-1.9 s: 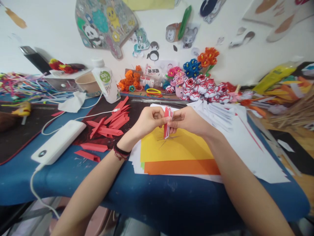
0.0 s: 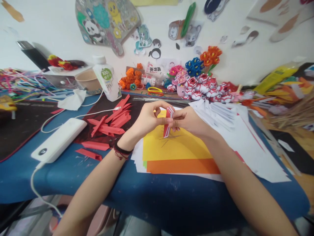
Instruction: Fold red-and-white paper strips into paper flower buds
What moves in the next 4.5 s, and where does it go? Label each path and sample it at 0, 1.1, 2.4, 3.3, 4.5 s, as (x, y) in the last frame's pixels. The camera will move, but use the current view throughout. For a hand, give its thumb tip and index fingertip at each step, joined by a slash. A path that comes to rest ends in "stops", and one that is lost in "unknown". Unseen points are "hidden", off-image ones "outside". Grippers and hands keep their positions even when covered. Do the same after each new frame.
red-and-white folded paper bud: (168, 121) (173, 114) (187, 105) (180, 111) (179, 110)
white folded paper strip: hidden (166, 110) (179, 106) (175, 115) (173, 109)
left hand: (175, 120)/(172, 113) (177, 115)/(173, 104) (183, 105)/(177, 105) (177, 107)/(175, 111) (128, 111)/(129, 113)
right hand: (164, 125)/(167, 127) (171, 115)/(171, 123) (178, 103)/(181, 111) (171, 113)/(177, 118) (170, 113)/(175, 118)

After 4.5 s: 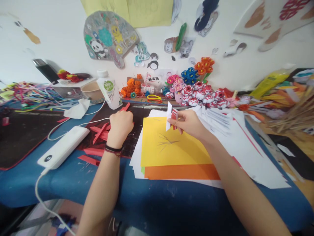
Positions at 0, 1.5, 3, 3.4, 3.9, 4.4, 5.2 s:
left hand: (128, 118)/(129, 120) (165, 115)/(165, 114) (165, 117)/(166, 122) (165, 117)/(166, 121) (170, 115)/(171, 123) (176, 117)/(169, 116) (178, 116)/(170, 119)

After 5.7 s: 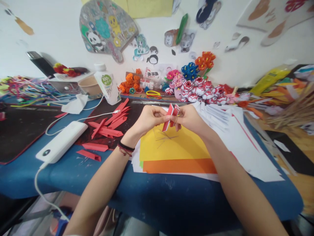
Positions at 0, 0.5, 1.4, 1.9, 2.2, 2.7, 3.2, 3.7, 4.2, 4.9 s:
red-and-white folded paper bud: (172, 116) (173, 112) (244, 83) (244, 82) (233, 86) (180, 105) (180, 102) stops
white folded paper strip: hidden hidden hidden hidden (198, 97) (174, 101) (177, 94) (176, 96) (174, 101) (177, 97)
left hand: (178, 121)/(170, 119) (173, 114)/(169, 116) (206, 116)/(205, 117) (210, 113)/(206, 116) (194, 100)/(195, 102) (174, 103)/(173, 103) (175, 103)/(173, 114) (177, 100)/(175, 112) (174, 99)/(175, 105) (178, 102)/(176, 104)
right hand: (164, 116)/(170, 121) (168, 109)/(173, 115) (256, 70)/(241, 92) (254, 70)/(243, 91) (238, 73)/(231, 91) (176, 99)/(179, 108) (172, 102)/(177, 109) (176, 101)/(179, 107) (176, 101)/(183, 107) (175, 101)/(178, 106)

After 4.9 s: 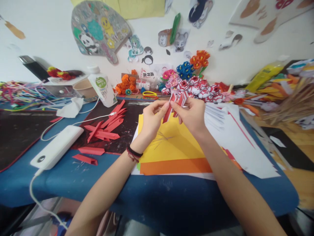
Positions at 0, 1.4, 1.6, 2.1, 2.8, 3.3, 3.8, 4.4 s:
red-and-white folded paper bud: (177, 104) (178, 106) (178, 106) (177, 107) (179, 103) (179, 102) (176, 105) (173, 110)
white folded paper strip: (172, 98) (170, 109) (171, 109) (170, 110) (171, 111) (171, 109) (171, 109) (164, 114)
left hand: (172, 103)/(170, 105) (176, 107)/(170, 115) (175, 107)/(170, 118) (175, 108)/(169, 119) (177, 114)/(169, 124) (171, 116)/(167, 121) (165, 119)/(161, 121) (118, 120)/(117, 120)
right hand: (170, 102)/(173, 107) (172, 102)/(175, 108) (171, 101)/(175, 109) (169, 102)/(174, 109) (168, 104)/(175, 106) (173, 103)/(176, 108) (171, 107)/(173, 112) (162, 111)/(170, 114)

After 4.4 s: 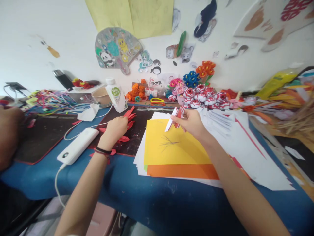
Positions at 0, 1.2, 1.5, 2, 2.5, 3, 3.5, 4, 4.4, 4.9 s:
red folded paper strip: (129, 113) (173, 107) (171, 112) (168, 113) hidden hidden hidden hidden hidden hidden
left hand: (128, 124)/(127, 124) (171, 112)/(171, 109) (170, 118)/(173, 112) (169, 117)/(170, 115) (167, 117)/(168, 118) (167, 118)/(167, 116) (168, 118)/(166, 120) (166, 113)/(164, 120) (170, 118)/(171, 116) (171, 119)/(174, 112)
right hand: (168, 117)/(176, 120) (170, 113)/(175, 117) (169, 115)/(174, 119) (168, 114)/(174, 118) (166, 117)/(175, 121) (167, 116)/(173, 120) (168, 115)/(172, 119) (167, 115)/(170, 119) (171, 112)/(174, 116) (170, 110)/(177, 115)

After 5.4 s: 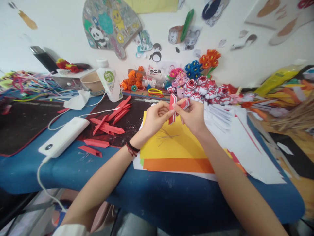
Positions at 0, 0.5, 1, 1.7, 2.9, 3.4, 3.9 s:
red-and-white folded paper bud: (178, 106) (176, 111) (173, 112) (176, 111) (178, 113) (180, 108) (178, 108)
left hand: (179, 111)/(171, 111) (178, 113)/(170, 115) (176, 110)/(168, 118) (168, 115)/(173, 97) (166, 118)/(178, 107) (169, 114)/(171, 109) (169, 114)/(168, 112)
right hand: (171, 103)/(176, 107) (170, 112)/(176, 115) (165, 114)/(175, 115) (168, 110)/(172, 111) (168, 113)/(171, 116) (168, 110)/(174, 115) (168, 110)/(174, 118)

